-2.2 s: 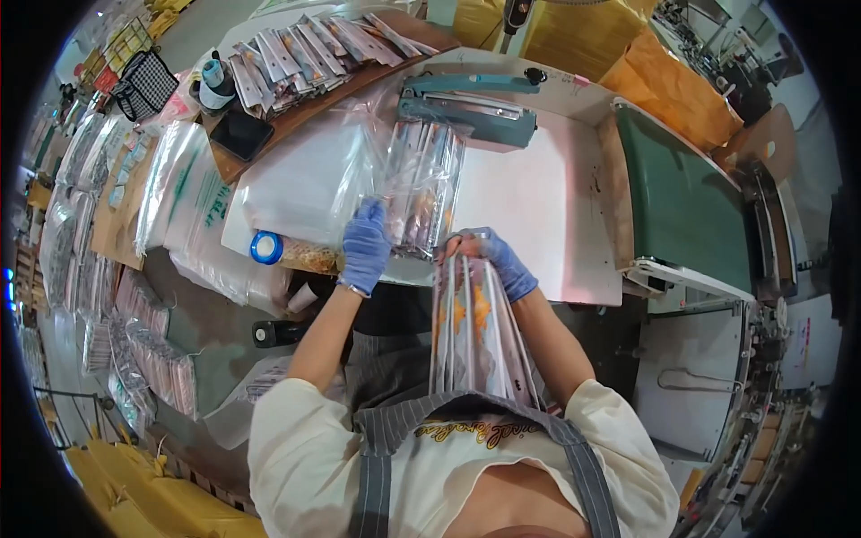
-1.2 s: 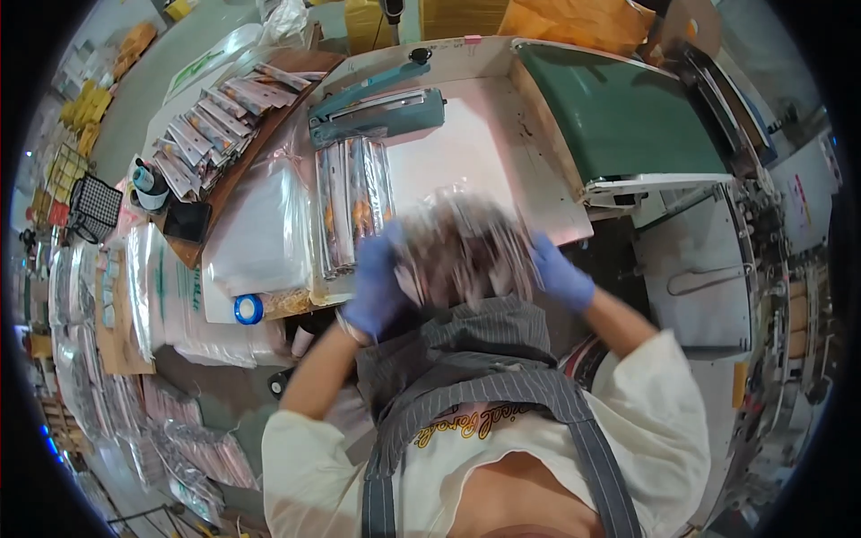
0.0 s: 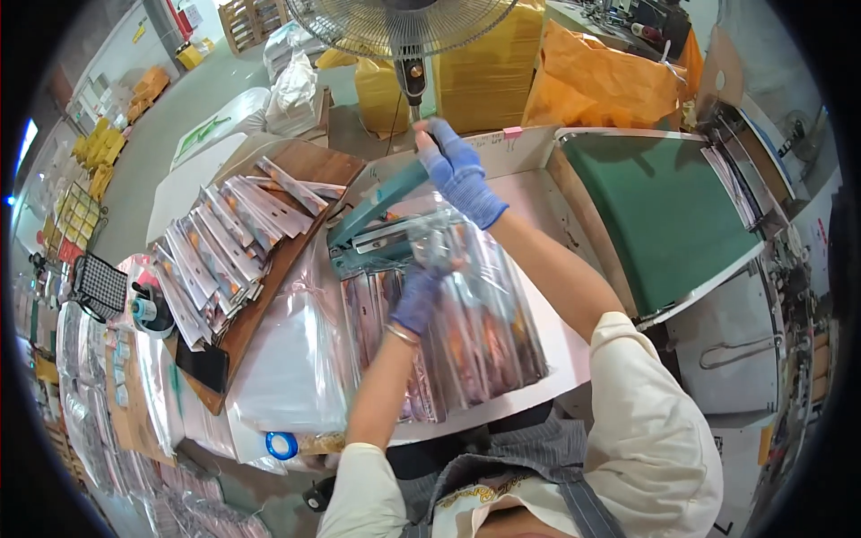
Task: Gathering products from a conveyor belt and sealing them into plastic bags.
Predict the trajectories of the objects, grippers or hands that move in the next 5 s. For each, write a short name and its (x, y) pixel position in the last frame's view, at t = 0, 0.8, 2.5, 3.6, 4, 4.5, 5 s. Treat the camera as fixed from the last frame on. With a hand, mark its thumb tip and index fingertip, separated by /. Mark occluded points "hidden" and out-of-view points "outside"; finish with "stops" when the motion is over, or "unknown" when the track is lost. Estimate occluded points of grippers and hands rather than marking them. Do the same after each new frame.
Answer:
clear bag filled with long packets: (381, 336) (390, 337) outside hidden hidden hidden hidden
bundle of long printed packets: (482, 323) (431, 322) outside hidden hidden hidden hidden
small clear plastic bag: (478, 309) (431, 318) outside hidden hidden hidden hidden
teal heat sealer with lever: (390, 222) (433, 216) (412, 224) stops
left hand: (456, 264)/(449, 253) (375, 319)/(369, 297) outside/(304, 535) (389, 525)/(377, 507) (302, 524)/(294, 521) (337, 515)/(334, 513) (288, 523)/(291, 526)
right hand: (432, 143)/(433, 136) (479, 181)/(479, 177) outside/(330, 525) (410, 535)/(407, 537) outside (350, 530)/(351, 520) (382, 522)/(371, 508)

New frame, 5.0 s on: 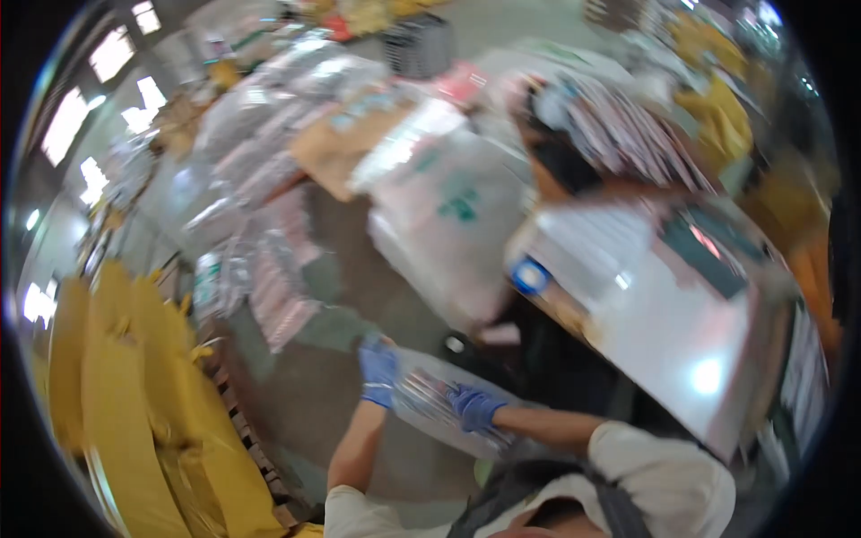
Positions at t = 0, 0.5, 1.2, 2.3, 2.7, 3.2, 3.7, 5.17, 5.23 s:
large translucent plastic sack: (441, 401) (581, 405) stops
small clear plastic bag: hidden (585, 247) (601, 245) (617, 256) (617, 256) (617, 256) (617, 256) (620, 275) (641, 275)
bundle of long printed packets: hidden (811, 367) (811, 367) (807, 370) (801, 359) (767, 342) (759, 376) (680, 409) (698, 398)
left hand: (396, 340)/(395, 345) (606, 242)/(602, 235) (643, 283)/(636, 281) (731, 351)/(737, 329) (747, 328)/(739, 312) (760, 326)/(746, 297) (693, 423)/(706, 389) (626, 354)/(633, 336) (630, 352)/(636, 342)
right hand: (455, 420)/(457, 402) (567, 434)/(568, 416) (645, 298)/(644, 300) unknown

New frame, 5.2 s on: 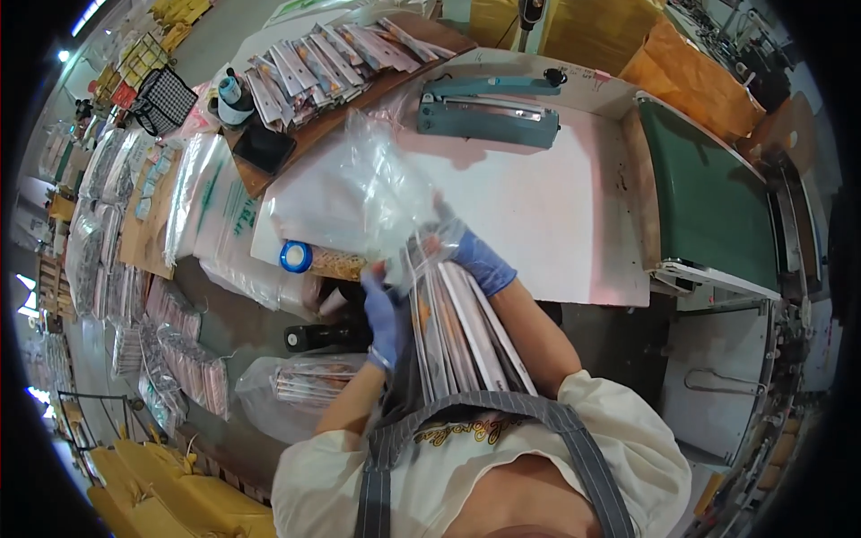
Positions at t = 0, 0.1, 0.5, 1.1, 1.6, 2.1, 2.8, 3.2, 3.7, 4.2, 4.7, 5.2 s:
teal heat sealer with lever: (488, 112) (488, 112) (488, 112) (488, 112) (488, 112) (488, 112) (488, 112) (488, 112) (488, 112) (503, 112) stops
small clear plastic bag: (393, 195) (412, 183) (439, 192) (447, 203) (432, 181) (489, 212) (486, 309) (548, 196) (554, 187) (495, 174) (498, 177) (439, 207)
bundle of long printed packets: (457, 330) (461, 317) (491, 311) (485, 276) (476, 233) (526, 242) (486, 314) (558, 203) (554, 196) (495, 176) (497, 179) (439, 211)
single long printed packet: hidden hidden hidden (628, 339) (579, 352) (619, 373) hidden hidden hidden hidden hidden hidden
left hand: (410, 277)/(413, 255) (417, 272)/(425, 257) (604, 279)/(615, 275) (410, 267)/(417, 260) (438, 206)/(424, 198) (489, 220)/(484, 220) (440, 358)/(439, 355) (470, 149)/(479, 143) (565, 173)/(558, 155) (490, 148)/(486, 150) (391, 232)/(389, 233) (380, 171)/(368, 163)
right hand: (421, 246)/(426, 202) (441, 241)/(448, 190) (461, 265)/(498, 197) (530, 322)/(518, 320) (546, 353)/(555, 346) (616, 387)/(616, 374) (507, 364)/(512, 358) (610, 180)/(619, 135) (583, 84)/(588, 85) (564, 97)/(560, 95) (566, 103)/(568, 100) (447, 212)/(465, 182)

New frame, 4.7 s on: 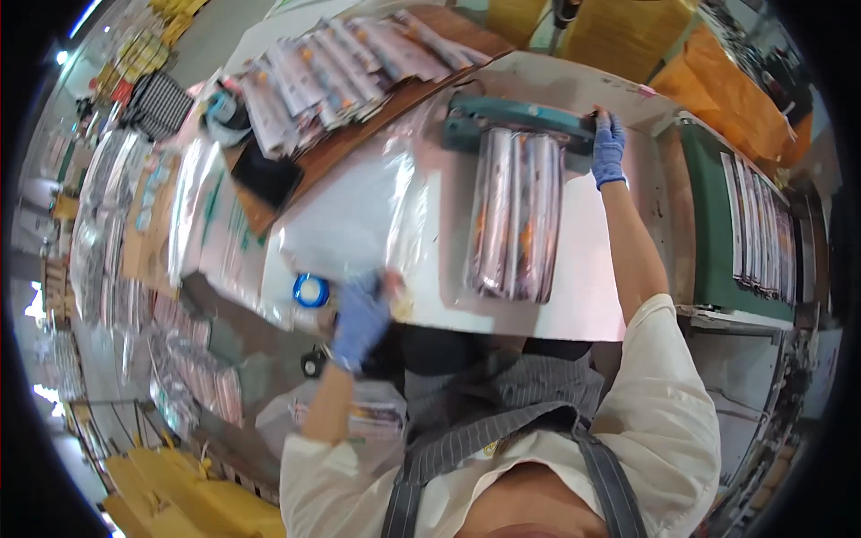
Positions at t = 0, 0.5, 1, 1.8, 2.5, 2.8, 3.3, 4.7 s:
small clear plastic bag: (515, 213) (450, 248) (458, 247) stops
bundle of long printed packets: (515, 215) (450, 252) stops
small clear plastic bag: hidden (349, 222) (364, 204) (431, 209) stops
bundle of long printed packets: (759, 226) (759, 226) (759, 226) (759, 226) (722, 214) (718, 214) (631, 220) (689, 218)
left hand: (400, 282)/(396, 281) (381, 213)/(366, 204) (389, 202)/(384, 207) (401, 272)/(415, 240) (612, 209)/(599, 176) (624, 209)/(610, 178) (591, 167)/(582, 160) (605, 272)/(597, 185)
right hand: (587, 117)/(588, 112) (458, 250)/(477, 216) (407, 227)/(412, 217) (460, 207)/(490, 157) (779, 242)/(786, 253) (766, 231)/(765, 234) (661, 181)/(668, 182) (631, 252)/(645, 181)

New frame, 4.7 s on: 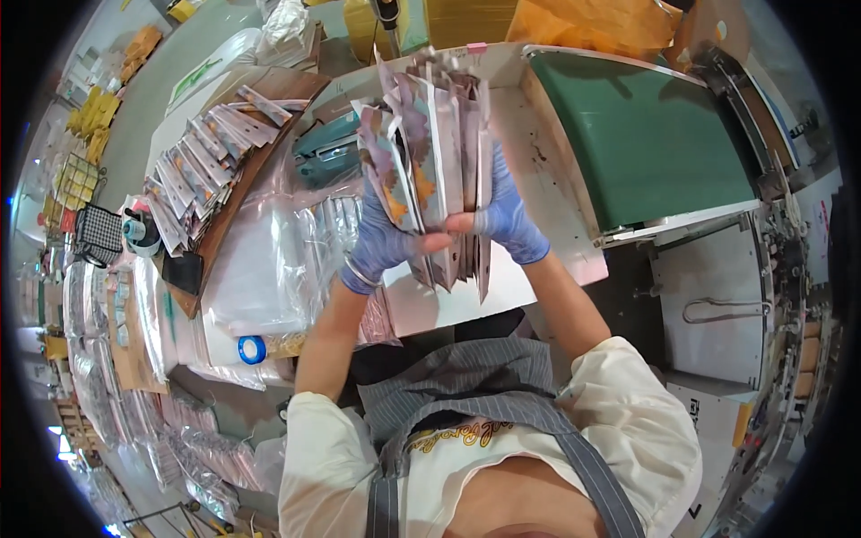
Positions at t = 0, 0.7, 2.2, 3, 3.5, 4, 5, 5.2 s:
teal heat sealer with lever: (330, 148) (330, 148) (330, 148) (330, 148) (375, 137) (366, 147) stops
large translucent plastic sack: (330, 414) (330, 414) (330, 414) (330, 414) hidden hidden (346, 456) (363, 433)
small clear plastic bag: (343, 262) (343, 262) (343, 262) (343, 262) (343, 262) (329, 266) (246, 485) (304, 473)
bundle of long printed packets: (343, 266) (343, 266) (343, 266) (343, 266) (343, 266) (329, 270) (249, 485) (308, 474)
small clear plastic bag: (307, 249) (307, 249) (403, 251) (447, 214) (387, 224) (356, 247) (226, 456) (294, 453)
bundle of long printed packets: (430, 168) (413, 372) (373, 293) (441, 231) (381, 222) (359, 254) (227, 473) (297, 464)
left hand: (444, 248)/(418, 168) (396, 324)/(423, 294) (333, 271)/(340, 258) (449, 201)/(434, 186) (360, 202)/(329, 183) (335, 232)/(319, 212) (268, 489)/(245, 469) (287, 468)/(275, 455)
right hand: (450, 220)/(462, 142) (399, 294)/(389, 280) (476, 294)/(471, 276) (433, 77)/(440, 78) (417, 112)/(416, 108) (344, 214)/(376, 175) (278, 496)/(230, 455) (331, 471)/(290, 443)

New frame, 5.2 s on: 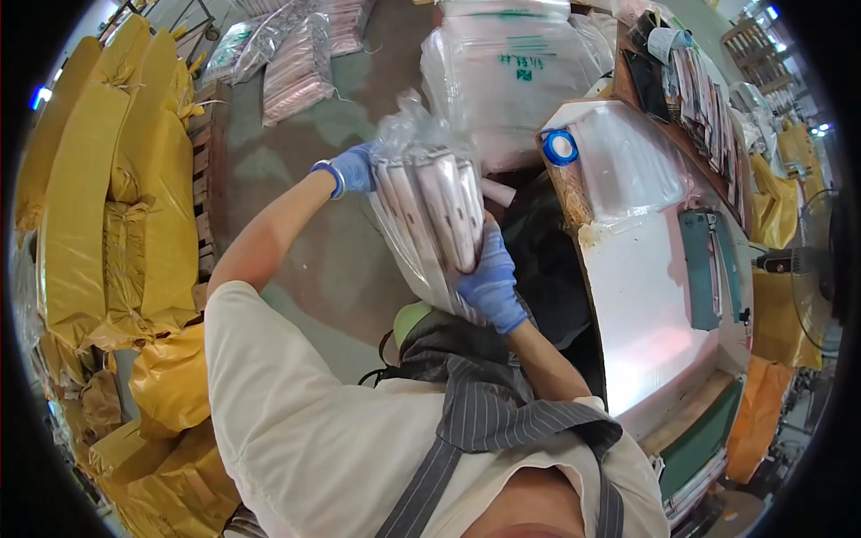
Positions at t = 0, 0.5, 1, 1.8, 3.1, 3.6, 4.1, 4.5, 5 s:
large translucent plastic sack: (420, 256) (406, 236) (441, 237) (460, 232) (348, 350) (352, 330) (352, 315) (344, 320) (347, 328)
small clear plastic bag: (414, 213) (404, 217) (426, 234) (432, 241) hidden hidden hidden hidden hidden
bundle of long printed packets: (414, 218) (404, 219) (426, 237) (432, 241) hidden hidden hidden hidden hidden
small clear plastic bag: (437, 195) (420, 200) (447, 233) (455, 230) hidden hidden hidden hidden hidden
bundle of long printed packets: (440, 208) (422, 211) (447, 239) (455, 230) hidden hidden hidden hidden hidden
black and yellow bag stitching machine: (463, 191) (463, 191) (463, 191) (463, 191) (463, 191) (463, 191) (450, 211) (405, 230) (386, 248)
left hand: (392, 176)/(406, 157) (381, 173)/(395, 163) (380, 172)/(399, 164) (410, 147)/(418, 123) (402, 346)/(376, 310) (423, 314)/(400, 294) (424, 300)/(418, 289) (424, 304)/(423, 292) (372, 339)/(364, 327)
right hand: (445, 262)/(488, 207) (442, 267)/(469, 209) (414, 185)/(435, 159) (491, 303)/(508, 300) (390, 330)/(391, 330) (419, 287)/(422, 286) (461, 217)/(464, 205) (434, 278)/(426, 229) (402, 269)/(401, 242)

